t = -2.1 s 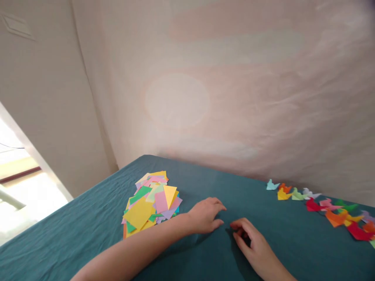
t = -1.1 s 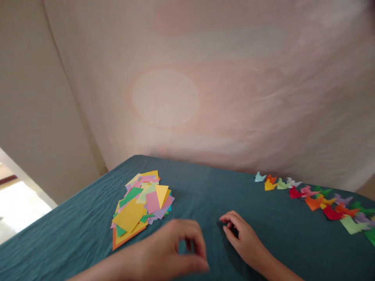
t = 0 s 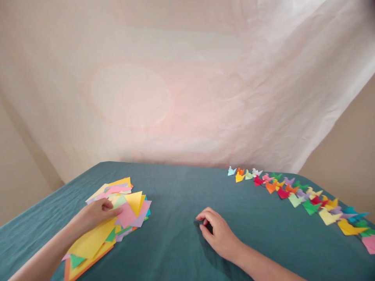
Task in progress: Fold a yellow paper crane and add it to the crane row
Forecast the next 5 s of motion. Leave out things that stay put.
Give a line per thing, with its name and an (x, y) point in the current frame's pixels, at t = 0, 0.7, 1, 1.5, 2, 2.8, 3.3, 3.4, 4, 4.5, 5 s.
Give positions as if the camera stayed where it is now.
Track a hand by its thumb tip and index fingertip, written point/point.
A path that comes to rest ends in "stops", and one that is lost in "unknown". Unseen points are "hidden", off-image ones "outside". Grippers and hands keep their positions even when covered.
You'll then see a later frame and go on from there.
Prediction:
pink paper square: (126, 215) (126, 215) (127, 216) (113, 208) (84, 208) (200, 209) (202, 209) (201, 211) stops
left hand: (120, 209)/(111, 211) (122, 211)/(113, 207) (121, 214)/(112, 215) (108, 204)/(102, 211) (78, 196)/(72, 206) (193, 201)/(188, 204) (199, 219)/(198, 211) (198, 218)/(197, 218) (196, 216)/(195, 220) (198, 219)/(194, 220) (199, 219)/(204, 212)
right hand: (205, 227)/(198, 224) (206, 227)/(199, 224) (205, 228)/(198, 226) (203, 229)/(197, 226) (203, 228)/(197, 226) (207, 220)/(201, 218) (210, 214)/(207, 217) (210, 214)/(207, 219) (207, 211)/(210, 220) (208, 212)/(211, 218) (207, 208)/(210, 215)

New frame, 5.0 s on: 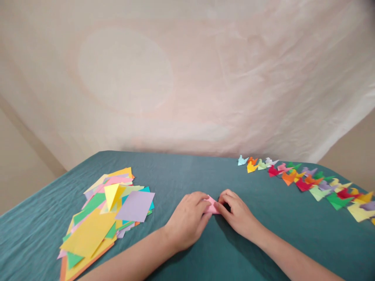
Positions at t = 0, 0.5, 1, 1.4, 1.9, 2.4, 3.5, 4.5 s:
left hand: (209, 216)/(215, 208) (225, 241)/(218, 209) (226, 242)/(216, 209) (225, 241)/(217, 208) (224, 240)/(217, 209) (223, 239)/(217, 208) stops
right hand: (217, 203)/(221, 210) (217, 202)/(220, 208) (220, 212)/(214, 207) (219, 212)/(213, 210) (220, 211)/(213, 210) (220, 211)/(214, 211) (223, 226)/(212, 215) (235, 218)/(224, 214)

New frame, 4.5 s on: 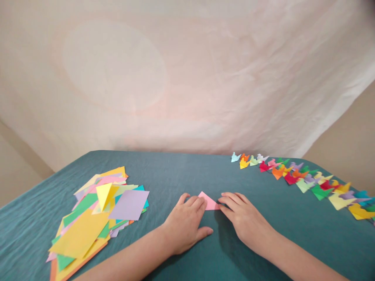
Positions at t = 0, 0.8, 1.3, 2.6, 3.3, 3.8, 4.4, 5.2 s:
pink paper square: (207, 202) (204, 201) (202, 203) (203, 202) (205, 203) (208, 205) (209, 207) (213, 208)
left hand: (214, 231)/(210, 206) (212, 234)/(209, 211) (201, 227)/(195, 214) (207, 227)/(202, 212) (201, 212)/(193, 204) (202, 210)/(210, 201) (198, 207)/(206, 212) (208, 216)/(211, 214)
right hand: (228, 212)/(217, 209) (218, 217)/(210, 210) (220, 216)/(211, 210) (220, 215)/(211, 212) (228, 205)/(219, 202) (222, 211)/(215, 204) (226, 209)/(212, 203) (224, 212)/(219, 214)

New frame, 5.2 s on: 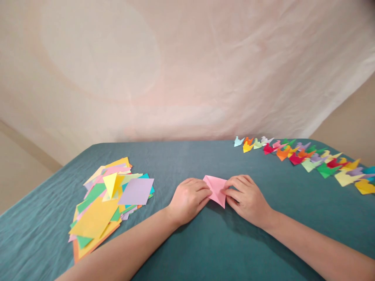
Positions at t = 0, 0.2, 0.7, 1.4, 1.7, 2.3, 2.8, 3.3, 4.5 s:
pink paper square: (216, 190) (214, 189) (212, 184) stops
left hand: (211, 197)/(214, 196) (208, 195)/(212, 194) (205, 186)/(205, 192) (219, 211)/(218, 184) unknown
right hand: (227, 193)/(222, 196) (227, 195)/(221, 197) (221, 182)/(221, 190) (218, 179)/(222, 186) (218, 180)/(222, 186) (219, 180)/(222, 186) (222, 183)/(216, 180) (224, 201)/(215, 186) (222, 204)/(212, 189)

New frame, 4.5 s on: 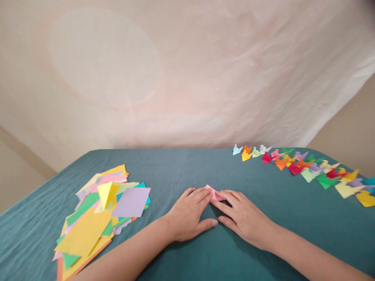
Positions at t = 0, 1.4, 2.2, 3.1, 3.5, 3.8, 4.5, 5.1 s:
left hand: (218, 224)/(218, 196) (219, 226)/(217, 195) (218, 227)/(219, 200) (208, 224)/(200, 208) (199, 219)/(195, 208) (190, 202)/(194, 206) (207, 214)/(214, 201) (205, 210)/(213, 203)
right hand: (222, 218)/(211, 201) (231, 204)/(226, 203) (227, 208)/(217, 203) (226, 208)/(217, 204) (227, 208)/(217, 203) (227, 208)/(216, 203) (230, 207)/(219, 194) (230, 205)/(223, 198)

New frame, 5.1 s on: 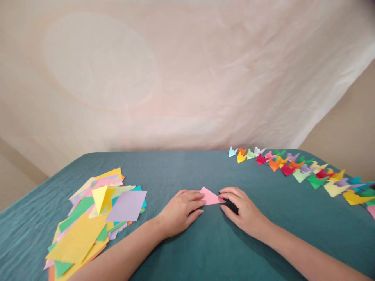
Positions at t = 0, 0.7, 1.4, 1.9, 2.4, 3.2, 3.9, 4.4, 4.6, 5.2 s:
pink paper square: (209, 197) (206, 200) (211, 206) (212, 207) (212, 208) (206, 200) stops
left hand: (202, 212)/(210, 205) (199, 206)/(205, 189) (202, 209)/(208, 212) (205, 219)/(210, 216) (206, 225)/(212, 224) (198, 209)/(198, 203) (200, 208)/(199, 209) (197, 214)/(198, 208) (195, 209)/(198, 208) (196, 205)/(196, 206)
right hand: (226, 206)/(219, 200) (224, 209)/(217, 205) (228, 207)/(221, 204) (226, 203)/(215, 199) (224, 204)/(214, 198) (217, 221)/(211, 206) (220, 202)/(222, 210) (220, 199)/(222, 206) stops

